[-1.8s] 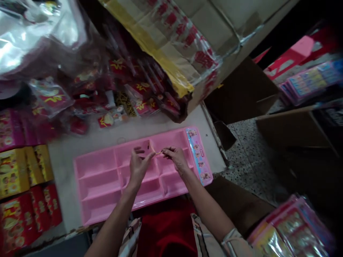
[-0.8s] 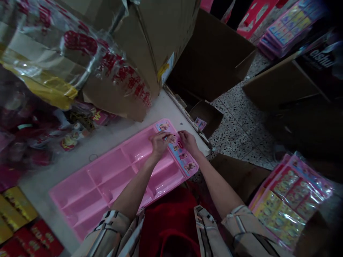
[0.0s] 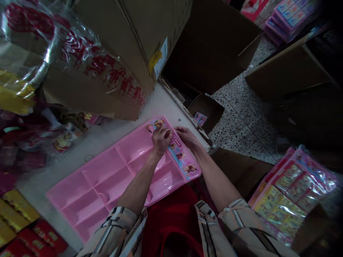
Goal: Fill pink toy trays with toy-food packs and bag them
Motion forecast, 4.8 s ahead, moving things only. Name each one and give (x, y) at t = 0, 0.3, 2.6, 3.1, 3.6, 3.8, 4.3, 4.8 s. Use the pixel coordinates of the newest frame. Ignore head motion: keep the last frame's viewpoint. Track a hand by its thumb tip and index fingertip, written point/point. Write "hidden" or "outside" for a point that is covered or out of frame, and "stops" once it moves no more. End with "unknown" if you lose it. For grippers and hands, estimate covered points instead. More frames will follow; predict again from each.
pink compartment tray: (126, 178) (125, 177) (136, 168) (136, 168) (136, 168) (136, 168) (129, 179) (111, 197)
thin rubber band: (173, 130) (164, 140) hidden hidden hidden hidden hidden hidden
red toy-food box: hidden hidden outside outside outside outside (19, 191) (70, 197)
red toy-food box: hidden hidden outside (39, 256) outside (43, 238) (74, 156) (141, 159)
red toy-food box: hidden hidden outside (44, 253) outside outside (63, 176) (63, 177)
left hand: (171, 130)/(172, 131) (153, 148)/(154, 149) outside outside outside outside (84, 203)/(80, 198) (66, 212)/(66, 210)
right hand: (172, 131)/(172, 131) (176, 125)/(179, 128) (105, 207)/(115, 200) unknown

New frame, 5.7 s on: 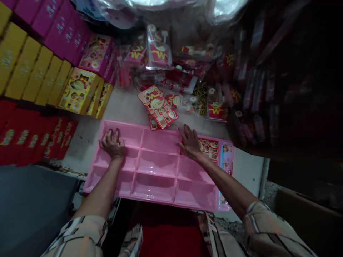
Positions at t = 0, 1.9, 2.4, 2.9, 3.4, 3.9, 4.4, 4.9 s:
red toy-food box: (158, 119) (154, 113) (166, 196) (191, 191) (202, 197) (189, 192) stops
yellow toy-food box: (78, 90) (78, 90) (78, 90) (78, 90) (78, 90) (78, 90) (81, 95) (210, 165)
yellow toy-food box: (95, 96) (95, 96) (95, 96) (95, 96) (95, 96) (95, 96) (89, 100) (205, 165)
yellow toy-food box: (105, 100) (105, 100) (105, 100) (105, 100) (105, 100) (105, 100) (97, 101) (196, 164)
left hand: (121, 139)/(119, 131) (120, 141)/(118, 131) (122, 139)/(118, 132) (123, 139)/(119, 132) (121, 141)/(118, 132) (118, 143)/(115, 132) (114, 141)/(115, 133) (125, 132)/(123, 122)
right hand: (179, 141)/(181, 128) (140, 107)/(156, 95) (156, 207)/(146, 194) (177, 207)/(172, 195) (175, 190)/(173, 180) (95, 112)/(108, 111) (65, 93)/(78, 97) (211, 167)/(213, 155)

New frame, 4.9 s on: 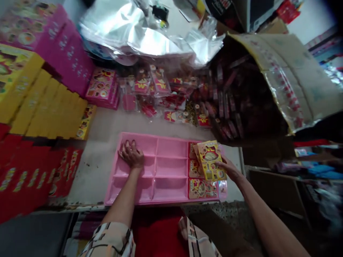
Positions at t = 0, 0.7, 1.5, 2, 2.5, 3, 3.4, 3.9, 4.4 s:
yellow toy-food box: (212, 160) (184, 144) (174, 147) stops
yellow toy-food box: (208, 161) (212, 155) (212, 155) (212, 155) (210, 153) (165, 167) (175, 165) stops
yellow toy-food box: (204, 161) (212, 156) (212, 156) (212, 156) (212, 156) (212, 156) (212, 156) (210, 154) (169, 189)
right hand: (216, 160)/(212, 152) (171, 153)/(167, 136) (161, 157)/(158, 145) (155, 146)/(155, 135) (195, 149)/(206, 135) (157, 178)/(151, 169) (155, 164)/(154, 157) (198, 148)/(211, 137) (159, 204)/(151, 195)

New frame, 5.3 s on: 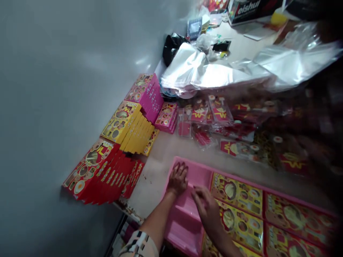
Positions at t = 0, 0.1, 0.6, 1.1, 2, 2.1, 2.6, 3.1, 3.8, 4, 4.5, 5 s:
pink toy-food box: (166, 115) (166, 115) (181, 134) (206, 168) (251, 202) (208, 189) (191, 172) (195, 173) (197, 186) (196, 186) (198, 193) (200, 192)
pink toy-food box: (170, 124) (170, 124) (184, 142) (209, 176) (284, 230) stops
pink toy-food box: (173, 128) (173, 128) (186, 148) (211, 184) (267, 230) stops
right hand: (192, 194)/(188, 190) (180, 155)/(176, 155) unknown

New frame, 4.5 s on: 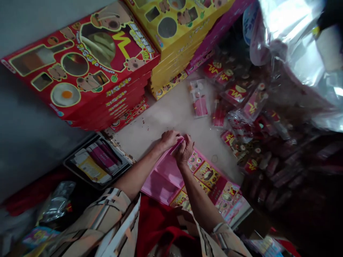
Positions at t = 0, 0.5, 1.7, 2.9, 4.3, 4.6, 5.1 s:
pink toy-food box: (226, 196) (226, 196) (230, 195) (176, 171) (181, 176) (180, 174) (188, 182)
pink toy-food box: (219, 191) (219, 191) (219, 191) (219, 191) (219, 191) (219, 191) (229, 208)
left hand: (181, 137)/(179, 138) (182, 139)/(183, 138) (179, 150)/(173, 148) (161, 168)/(158, 163) (161, 167)/(161, 164) (158, 167)/(160, 163) (155, 175)/(151, 172)
right hand: (186, 141)/(186, 134) (186, 140)/(189, 133) (218, 174)/(226, 170) (161, 178)/(160, 166) (169, 156)/(173, 147) (165, 154)/(174, 145) (218, 184)/(245, 190)

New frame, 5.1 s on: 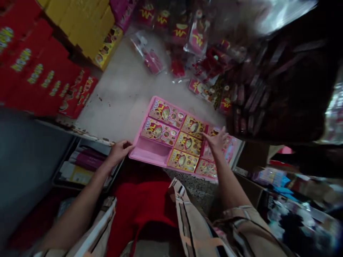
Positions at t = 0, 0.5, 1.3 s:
pink toy-food box: (215, 145) (156, 153) (160, 150)
left hand: (136, 146)/(134, 147) (134, 152)/(132, 152) (141, 148)/(140, 150)
right hand: (201, 131)/(225, 126) (145, 162)/(145, 144) (142, 144)/(143, 138)

